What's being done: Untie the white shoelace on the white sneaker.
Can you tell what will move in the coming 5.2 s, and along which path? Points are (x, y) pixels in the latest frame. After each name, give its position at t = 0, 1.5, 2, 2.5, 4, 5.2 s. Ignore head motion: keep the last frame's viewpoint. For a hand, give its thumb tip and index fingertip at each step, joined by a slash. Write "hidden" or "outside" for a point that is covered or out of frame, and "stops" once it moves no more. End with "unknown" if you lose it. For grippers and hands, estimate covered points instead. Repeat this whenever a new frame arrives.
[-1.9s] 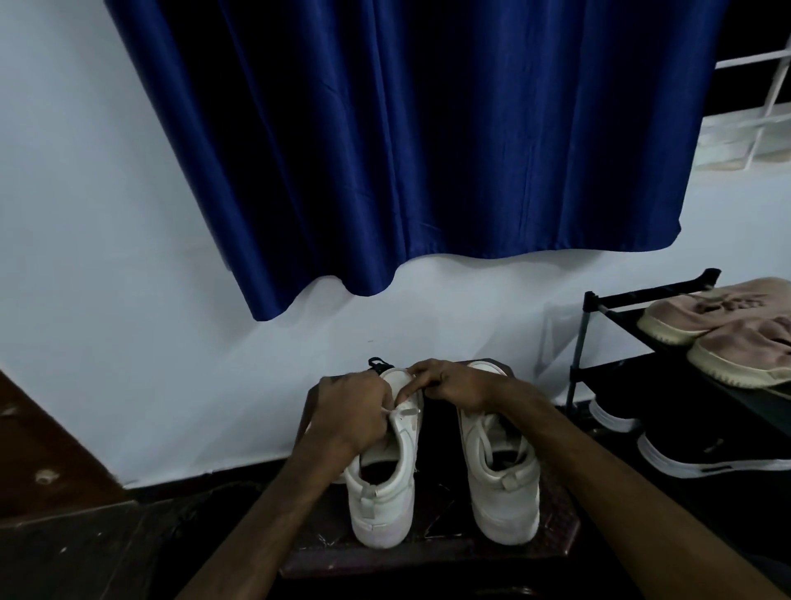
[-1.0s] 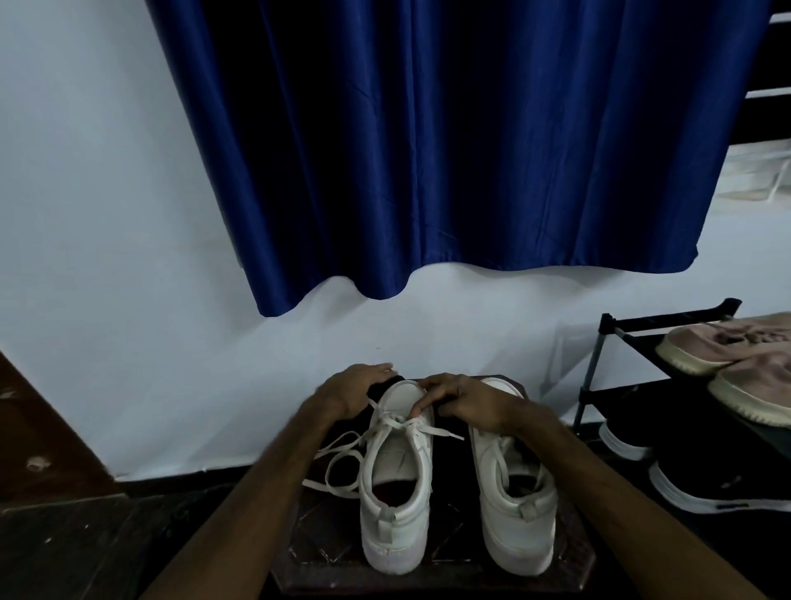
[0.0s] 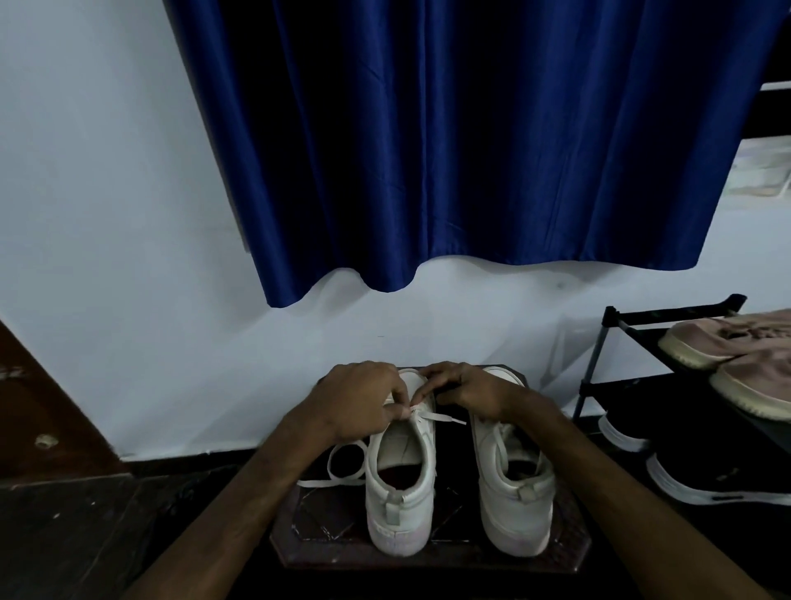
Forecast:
white shoelace: (414, 414) (328, 450) (327, 454) (345, 446) (361, 438) (364, 437)
white sneaker: (402, 470) (417, 475) (420, 468) (417, 467) (421, 460) (433, 462)
left hand: (413, 409)/(408, 406) (401, 453)/(390, 440) (397, 455)/(390, 444) (403, 457)/(391, 446) (420, 469)/(404, 430) (428, 470)/(433, 456)
right hand: (445, 403)/(414, 400) (404, 416)/(405, 424) (401, 418)/(402, 421) (420, 394)/(422, 401) (438, 382)/(444, 377) (421, 408)/(433, 413)

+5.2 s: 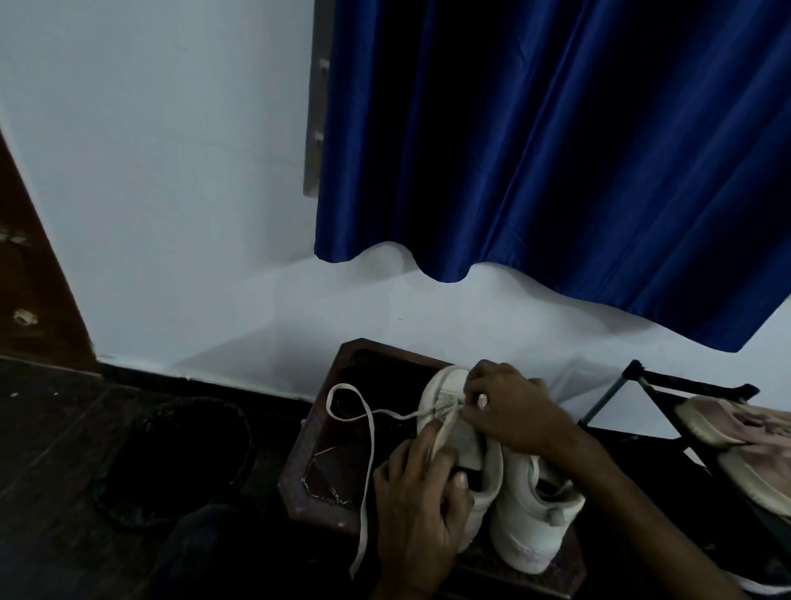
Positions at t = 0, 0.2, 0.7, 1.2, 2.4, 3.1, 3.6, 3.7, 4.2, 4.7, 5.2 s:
white shoelace: (395, 416) (415, 416) (424, 415) (410, 418) (469, 413) (474, 420) (415, 378) (407, 381) (465, 413) (430, 391) (443, 404)
white sneaker: (470, 460) (471, 457) (471, 456) (467, 458) (439, 477) (433, 473) stops
left hand: (466, 467)/(468, 455) (465, 471)/(457, 464) (464, 466)/(454, 465) (454, 466)/(442, 468) (455, 404)/(462, 410) (470, 410)/(471, 409) (388, 325)/(385, 329) (366, 333)/(363, 340) (464, 403)/(458, 402) (422, 360)/(428, 370) (450, 366)/(455, 372)
right hand: (460, 405)/(468, 412) (528, 353)/(529, 371) (564, 334)/(543, 352) (536, 332)/(534, 347) (469, 412)/(460, 403) (465, 412)/(457, 402) (466, 407)/(459, 400) (466, 408)/(459, 399) (464, 409)/(458, 399) (475, 393)/(457, 385) (481, 399)/(458, 396)

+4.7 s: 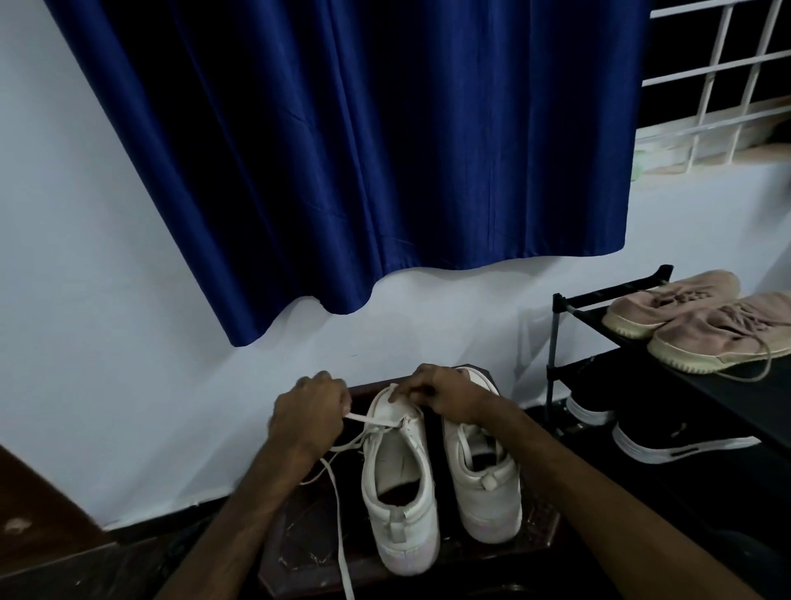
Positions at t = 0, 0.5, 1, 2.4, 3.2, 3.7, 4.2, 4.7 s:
white shoelace: (358, 421) (372, 427) (358, 433) (296, 462) (338, 446) (306, 466) (313, 475) (316, 473)
white sneaker: (399, 482) (398, 485) (393, 481) (382, 485) (396, 483) (396, 481) (402, 474) (401, 475)
left hand: (339, 397)/(350, 402) (365, 390)/(371, 393) (366, 391)/(375, 383) (359, 408)/(372, 407) (331, 434)/(326, 442) (362, 460)/(358, 452) (384, 454)/(371, 445) (440, 505)/(378, 431)
right hand: (410, 399)/(388, 400) (421, 400)/(397, 409) (435, 393)/(399, 406) (431, 402)/(396, 409) (402, 396)/(393, 402) (377, 428)/(382, 424) (385, 425)/(384, 424) (388, 419)/(389, 426)

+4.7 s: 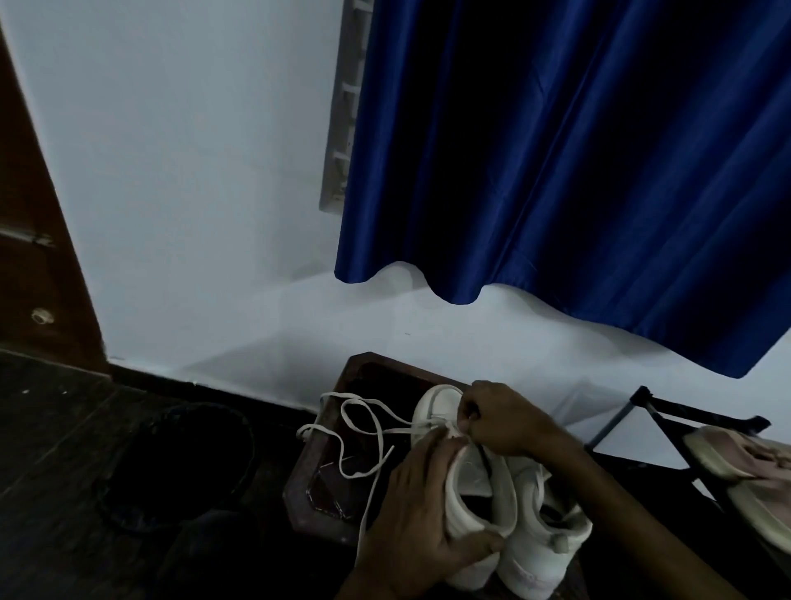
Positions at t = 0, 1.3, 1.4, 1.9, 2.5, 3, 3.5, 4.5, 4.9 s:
white shoelace: (373, 433) (392, 448) (393, 449) (390, 432) (418, 428) (402, 422) (411, 420) (411, 418) (480, 414)
left hand: (506, 538)/(462, 431) (500, 528)/(458, 440) (500, 525)/(457, 437) (500, 526)/(460, 443) (500, 528)/(466, 449) (496, 522)/(463, 450) (500, 525)/(469, 449) (482, 500)/(474, 449) (478, 427)/(478, 428)
right hand: (464, 422)/(463, 430) (463, 422)/(456, 418) (462, 421)/(458, 418) (478, 408)/(472, 393) (514, 388)/(513, 379) (470, 419)/(465, 411) (509, 395)/(506, 391) (504, 400)/(504, 400) (519, 420)/(476, 400)

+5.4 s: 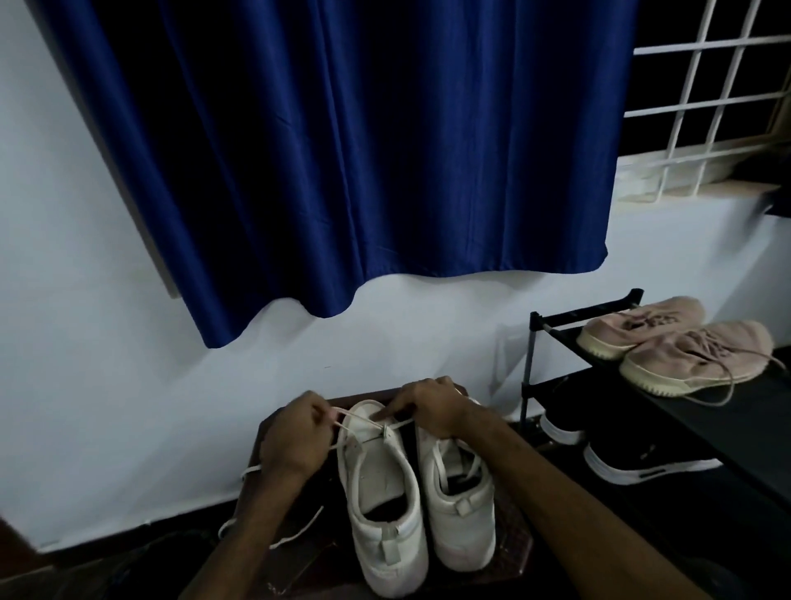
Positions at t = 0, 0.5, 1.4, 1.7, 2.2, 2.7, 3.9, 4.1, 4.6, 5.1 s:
white shoelace: (346, 418) (386, 423) (383, 422) (335, 420) (368, 437) (310, 430) (370, 427) (309, 438) (291, 449) (288, 456)
left hand: (330, 411)/(329, 418) (378, 426)/(384, 423) (377, 424)/(383, 420) (328, 405)/(326, 411) (373, 426)/(368, 427) (302, 390)/(301, 397) (365, 410)/(361, 411) (306, 381)/(305, 392) (264, 446)/(279, 454) (356, 463)/(353, 435)
right hand: (413, 406)/(371, 412) (418, 414)/(375, 414) (412, 407)/(380, 415) (411, 407)/(379, 413) (379, 461)/(375, 447) (372, 476)/(398, 465) (380, 461)/(413, 466) (379, 453)/(427, 470) (370, 393)/(385, 398) (352, 421)/(358, 419)

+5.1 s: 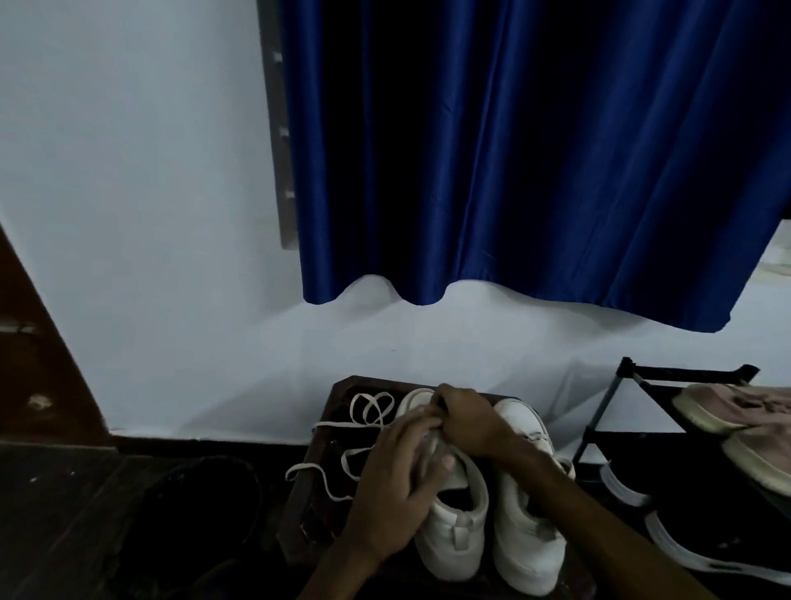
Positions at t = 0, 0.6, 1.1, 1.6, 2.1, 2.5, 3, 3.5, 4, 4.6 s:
white shoelace: (365, 423) (354, 428) (369, 429) (370, 430) (456, 414) (384, 429) (388, 429) (426, 408) (435, 373) (363, 469)
left hand: (449, 452)/(446, 424) (409, 437)/(410, 437) (428, 450)/(433, 429) (429, 449)/(435, 429) (431, 454)/(442, 432) (429, 453)/(440, 430) (430, 455)/(441, 433) (432, 456)/(445, 433) (365, 435)/(368, 426) (270, 393)/(333, 395)
right hand: (431, 409)/(436, 410) (435, 405)/(435, 394) (441, 416)/(440, 403) (444, 397)/(439, 390) (525, 372)/(525, 369) (453, 401)/(451, 386) (438, 417)/(433, 415) (494, 389)/(494, 379) (468, 348)/(455, 337) (365, 370)/(351, 349)

